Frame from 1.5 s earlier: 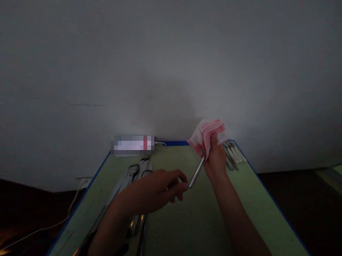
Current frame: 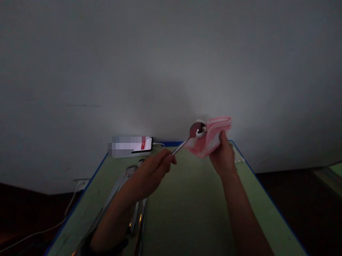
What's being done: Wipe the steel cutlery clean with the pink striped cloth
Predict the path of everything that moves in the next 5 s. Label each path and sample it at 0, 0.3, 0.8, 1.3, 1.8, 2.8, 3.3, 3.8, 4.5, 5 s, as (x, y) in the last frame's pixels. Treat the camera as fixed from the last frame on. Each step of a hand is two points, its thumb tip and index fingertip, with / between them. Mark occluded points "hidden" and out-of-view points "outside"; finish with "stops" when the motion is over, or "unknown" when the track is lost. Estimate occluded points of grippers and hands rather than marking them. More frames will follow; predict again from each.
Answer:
pink and white striped cloth: (209, 135) (199, 147) (192, 143) (181, 150) (194, 166) (196, 159) (199, 152) (212, 142) (202, 140) (207, 165)
long steel spoon: (180, 147) (179, 148) (180, 158) (177, 159) (168, 162) (175, 159) (178, 153) (199, 175) (189, 162) (179, 165)
left hand: (172, 159)/(175, 166) (171, 159)/(173, 167) (176, 167)/(176, 174) (173, 167)/(177, 165) (155, 167)/(153, 176) (159, 160)/(165, 162) (156, 154)/(157, 154) (189, 222)/(190, 207) (173, 187)/(176, 193) (157, 175)/(158, 187)
right hand: (223, 133)/(211, 136) (211, 139)/(204, 137) (202, 136)/(194, 137) (191, 145)/(181, 149) (193, 162)/(186, 160) (194, 155)/(188, 153) (204, 145)/(197, 142) (230, 136)/(213, 139) (216, 137)/(209, 136) (212, 152)/(205, 152)

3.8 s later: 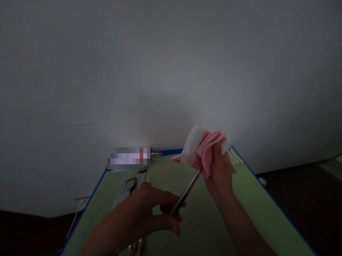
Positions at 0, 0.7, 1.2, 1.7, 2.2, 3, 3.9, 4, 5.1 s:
pink and white striped cloth: (203, 149) (194, 147) (199, 172) (197, 154) (194, 162) (177, 193) (185, 200) (187, 199) (191, 200)
long steel spoon: (193, 182) (183, 170) (173, 174) (186, 182) (195, 172) (175, 172) (180, 179) stops
left hand: (184, 232)/(186, 215) (168, 197)/(172, 203) (152, 187)/(154, 199) (176, 222)/(180, 211) (181, 201)/(178, 205) (162, 171)/(165, 168) (175, 179)/(170, 188) (171, 178)/(169, 186) (172, 178)/(175, 171)
right hand: (218, 141)/(205, 145) (207, 143)/(201, 142) (202, 159)/(197, 159) (205, 146)/(197, 149) (201, 149)/(195, 160) (174, 181)/(172, 183) (184, 190)/(183, 192) (185, 189)/(183, 192) (182, 186)/(179, 194)

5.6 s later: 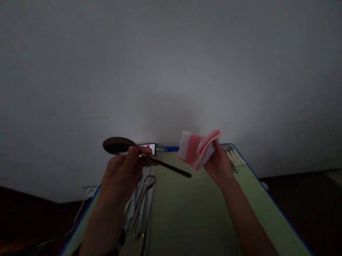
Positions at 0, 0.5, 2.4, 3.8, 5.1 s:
pink and white striped cloth: (198, 148) (193, 152) hidden (197, 201) (215, 146)
long steel spoon: (147, 158) (167, 157) (179, 164) (181, 188) (199, 164)
left hand: (136, 147)/(146, 155) (170, 162)/(175, 164) (176, 171)/(173, 185) (179, 190)/(175, 199) (190, 170)/(193, 179)
right hand: (216, 139)/(205, 139) (202, 144)/(198, 140) unknown

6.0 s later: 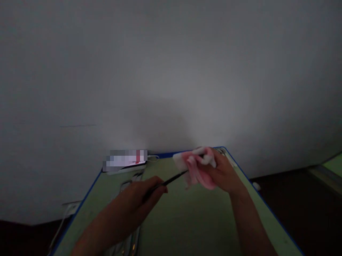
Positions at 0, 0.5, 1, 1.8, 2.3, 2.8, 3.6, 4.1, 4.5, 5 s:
pink and white striped cloth: (196, 166) (198, 154) (185, 157) (178, 193) (186, 196) (180, 199) (182, 197) stops
long steel spoon: (177, 176) (182, 184) (180, 169) (181, 188) (179, 188) (178, 189) (178, 182) stops
left hand: (163, 191)/(165, 194) (163, 231)/(179, 214) (167, 190)/(166, 198) (175, 174)/(171, 168) (172, 173)/(179, 171) unknown
right hand: (197, 162)/(193, 156) (202, 151)/(197, 150) (186, 158)/(182, 157) (181, 185)/(177, 187) (181, 189)/(178, 189) (178, 192)/(177, 196) (182, 188)/(178, 189) stops

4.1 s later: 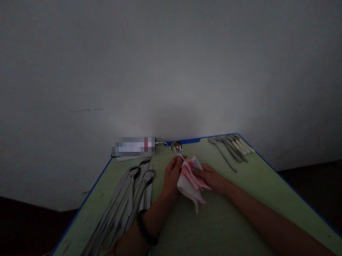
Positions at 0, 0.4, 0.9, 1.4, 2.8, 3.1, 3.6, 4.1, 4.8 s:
pink and white striped cloth: (191, 179) (192, 179) (191, 179) (192, 179) (191, 186) (191, 183) (204, 176) (202, 152) hidden
long steel spoon: (186, 164) (187, 165) (186, 166) (187, 165) hidden (183, 163) (179, 161) (190, 170) (204, 171)
right hand: (191, 170)/(186, 172) (192, 169)/(187, 172) (191, 169)/(187, 173) (192, 167)/(186, 168) (190, 174)/(192, 179) (189, 172)/(190, 179) (201, 165)/(206, 171) (211, 149)/(205, 147) unknown

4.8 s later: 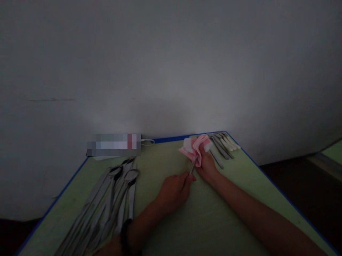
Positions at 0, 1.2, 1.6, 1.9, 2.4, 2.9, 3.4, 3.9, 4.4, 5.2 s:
pink and white striped cloth: hidden (194, 148) (196, 148) (189, 153) (194, 150) (196, 150) (191, 145) (192, 152) (191, 153) (190, 156)
long steel spoon: (192, 169) (189, 166) (191, 165) (186, 166) (189, 167) (189, 167) (185, 163) (186, 166) stops
left hand: (192, 176)/(196, 182) (188, 171)/(188, 185) (188, 171)/(192, 181) (187, 169)/(188, 179) (188, 172)/(190, 181) (189, 170)/(192, 179) (186, 167)/(189, 174) (187, 170)/(189, 177) (187, 169)/(190, 178) (187, 170)/(189, 181)

